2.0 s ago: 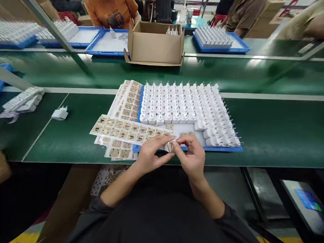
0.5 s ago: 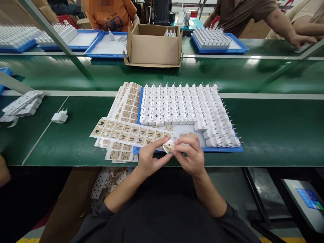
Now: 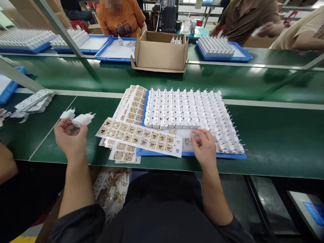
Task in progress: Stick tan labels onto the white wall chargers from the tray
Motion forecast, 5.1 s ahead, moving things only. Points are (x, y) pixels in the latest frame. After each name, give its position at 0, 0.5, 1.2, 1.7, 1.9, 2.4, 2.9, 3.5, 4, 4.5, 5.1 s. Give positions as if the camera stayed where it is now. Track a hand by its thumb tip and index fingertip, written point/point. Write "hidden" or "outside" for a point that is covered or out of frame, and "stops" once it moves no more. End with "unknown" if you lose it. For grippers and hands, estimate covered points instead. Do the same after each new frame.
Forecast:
white wall charger: (83, 119) (70, 119) stops
white wall charger: (172, 124) (172, 124) (172, 124) (172, 124) (172, 124) (173, 122) (178, 139) (173, 139) (176, 145) stops
sheet of tan labels: (139, 137) (138, 138) (140, 144) (143, 144) (140, 142) (136, 140) stops
tan label: hidden hidden hidden (175, 147) (189, 142) (189, 141) (178, 153) (177, 166) (187, 144) (178, 146) (176, 146)
left hand: (87, 122)/(71, 119) (79, 120)/(69, 127) (172, 140)/(176, 133) (170, 138)/(173, 131) (170, 134)/(172, 129) (171, 126)/(174, 125) (172, 140)/(172, 132) (175, 146)/(174, 133) (175, 150)/(177, 136) stops
right hand: (193, 135)/(191, 132) (174, 137)/(171, 135) (178, 143)/(173, 141) (179, 148)/(176, 149) (195, 144)/(194, 144) (196, 144)/(194, 143) (182, 153)/(183, 152) (181, 159)/(180, 158) (193, 141)/(194, 141) (185, 143)/(185, 141) (179, 142)/(182, 142)

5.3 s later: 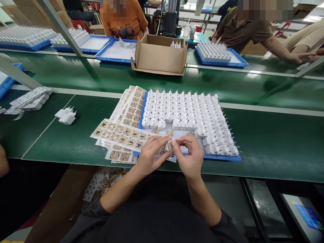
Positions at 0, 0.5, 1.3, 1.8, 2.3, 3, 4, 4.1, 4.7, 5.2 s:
white wall charger: (171, 145) (171, 147) (170, 145) (102, 123) (73, 118) stops
white wall charger: (161, 124) (161, 124) (161, 124) (161, 124) (161, 124) (161, 124) (161, 124) (162, 124) (166, 131) (170, 146)
sheet of tan labels: (132, 138) (132, 138) (132, 138) (132, 138) (130, 142) (135, 142) (140, 146) stops
tan label: (171, 146) (171, 149) (169, 147) (99, 128) hidden hidden hidden hidden hidden hidden
tan label: hidden hidden hidden hidden hidden hidden (176, 143) (177, 142) (178, 144) (174, 158)
left hand: (171, 151)/(174, 138) (171, 152)/(172, 144) (170, 151)/(170, 141) (108, 126)/(100, 118) (78, 121)/(68, 122) (159, 138)/(164, 134) (160, 136)/(162, 131) (160, 132)/(162, 123) (167, 137)/(164, 128) (171, 155)/(168, 140)
right hand: (175, 142)/(177, 141) (174, 144)/(174, 141) (174, 146)/(173, 147) (188, 134)/(187, 132) (167, 139)/(166, 137) (170, 141)/(166, 141) (182, 142)/(180, 141) (184, 141)/(183, 141) (183, 143)/(183, 143) (178, 155)/(180, 155)

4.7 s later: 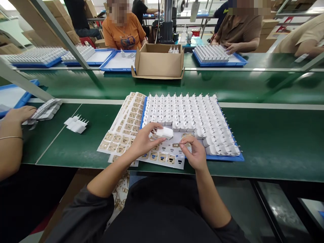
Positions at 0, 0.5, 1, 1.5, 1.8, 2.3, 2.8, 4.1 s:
white wall charger: (165, 133) (168, 147) (169, 148) (168, 147) (167, 147) (165, 146) (167, 150) (90, 127)
tan label: (176, 145) (171, 158) (171, 149) (170, 148) (168, 149) (166, 147) (169, 154) hidden
left hand: (166, 139)/(162, 130) (169, 156)/(166, 142) (169, 152)/(171, 142) (167, 151)/(169, 141) (168, 152)/(169, 142) (167, 152)/(163, 143) (167, 152)/(168, 151) (93, 129)/(85, 127)
right hand: (181, 144)/(181, 144) (175, 155)/(176, 156) (177, 146)/(179, 145) (174, 145)/(176, 145) (172, 144)/(175, 145) (166, 151)/(166, 141) (171, 148)/(171, 146) (185, 137)/(183, 136)

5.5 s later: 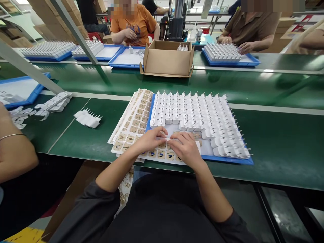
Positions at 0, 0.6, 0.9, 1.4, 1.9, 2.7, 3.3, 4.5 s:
white wall charger: (161, 123) (161, 123) (160, 124) (175, 139) (175, 145) (174, 144) (175, 145) (156, 137)
sheet of tan labels: (154, 149) (156, 142) stops
tan label: hidden (180, 139) (180, 139) (178, 150) (178, 147) (176, 146) (174, 147) hidden
left hand: (167, 140)/(167, 136) (159, 128)/(163, 122) (160, 129)/(165, 127) (173, 145)/(169, 135) (173, 150)/(172, 140) (172, 148)/(172, 139) (171, 150)/(169, 142) (159, 143)/(152, 134)
right hand: (171, 143)/(168, 144) (186, 139)/(184, 140) (186, 139)/(184, 140) (184, 147)/(183, 148) (186, 142)/(185, 143) (179, 141)/(181, 141) (177, 146)/(176, 140) (195, 139)/(194, 137)

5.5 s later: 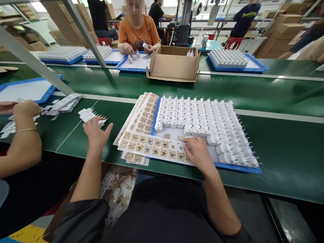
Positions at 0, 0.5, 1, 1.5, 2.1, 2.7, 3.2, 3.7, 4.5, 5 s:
white wall charger: (188, 130) (188, 130) (188, 130) (189, 129) (187, 146) (182, 152) (181, 152) (181, 153) (182, 152) (184, 154)
tan label: hidden hidden (198, 161) (198, 153) (192, 162) (191, 162) (183, 154) (182, 154) (180, 153) (181, 157)
left hand: (113, 122)/(105, 120) (184, 163)/(186, 153) (180, 158)/(181, 151) (188, 133)/(192, 129) (185, 151)/(183, 140) (183, 162)/(181, 142) (183, 161)/(183, 147) (183, 161)/(183, 147) (181, 162)/(177, 150) (183, 161)/(183, 155)
right hand: (185, 145)/(182, 143) (188, 159)/(185, 154) (200, 156)/(198, 157) (206, 152)/(203, 152) (199, 158)/(200, 159) (194, 156)/(194, 157) (190, 150)/(190, 151) (187, 150)/(188, 150) (183, 154)/(181, 147) (184, 151)/(184, 151)

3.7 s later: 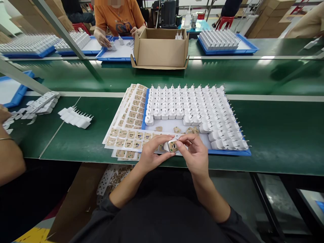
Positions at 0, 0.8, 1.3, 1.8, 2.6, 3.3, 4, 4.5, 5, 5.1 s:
white wall charger: (171, 145) (171, 145) (173, 146) (172, 146) (95, 124) (92, 123) (92, 123) (92, 123) (92, 123) hidden
sheet of tan labels: (145, 141) (145, 141) (145, 141) (145, 141) (145, 141) (154, 143) (150, 145) (148, 141) stops
left hand: (175, 153)/(173, 139) (173, 154)/(167, 143) (174, 153)/(172, 147) (174, 154)/(170, 144) (100, 126)/(95, 121) (136, 131)/(136, 126) (167, 154)/(170, 144) (168, 146)/(169, 138) (189, 120)/(192, 119) (188, 122)/(191, 122)
right hand: (178, 142)/(178, 141) (173, 146)/(171, 139) (174, 143)/(174, 142) (176, 143)/(174, 144) (192, 131)/(192, 127) (180, 136)/(177, 134) (170, 150)/(169, 149) (187, 145)/(186, 147) (193, 144)/(191, 145) (193, 143)/(191, 144)

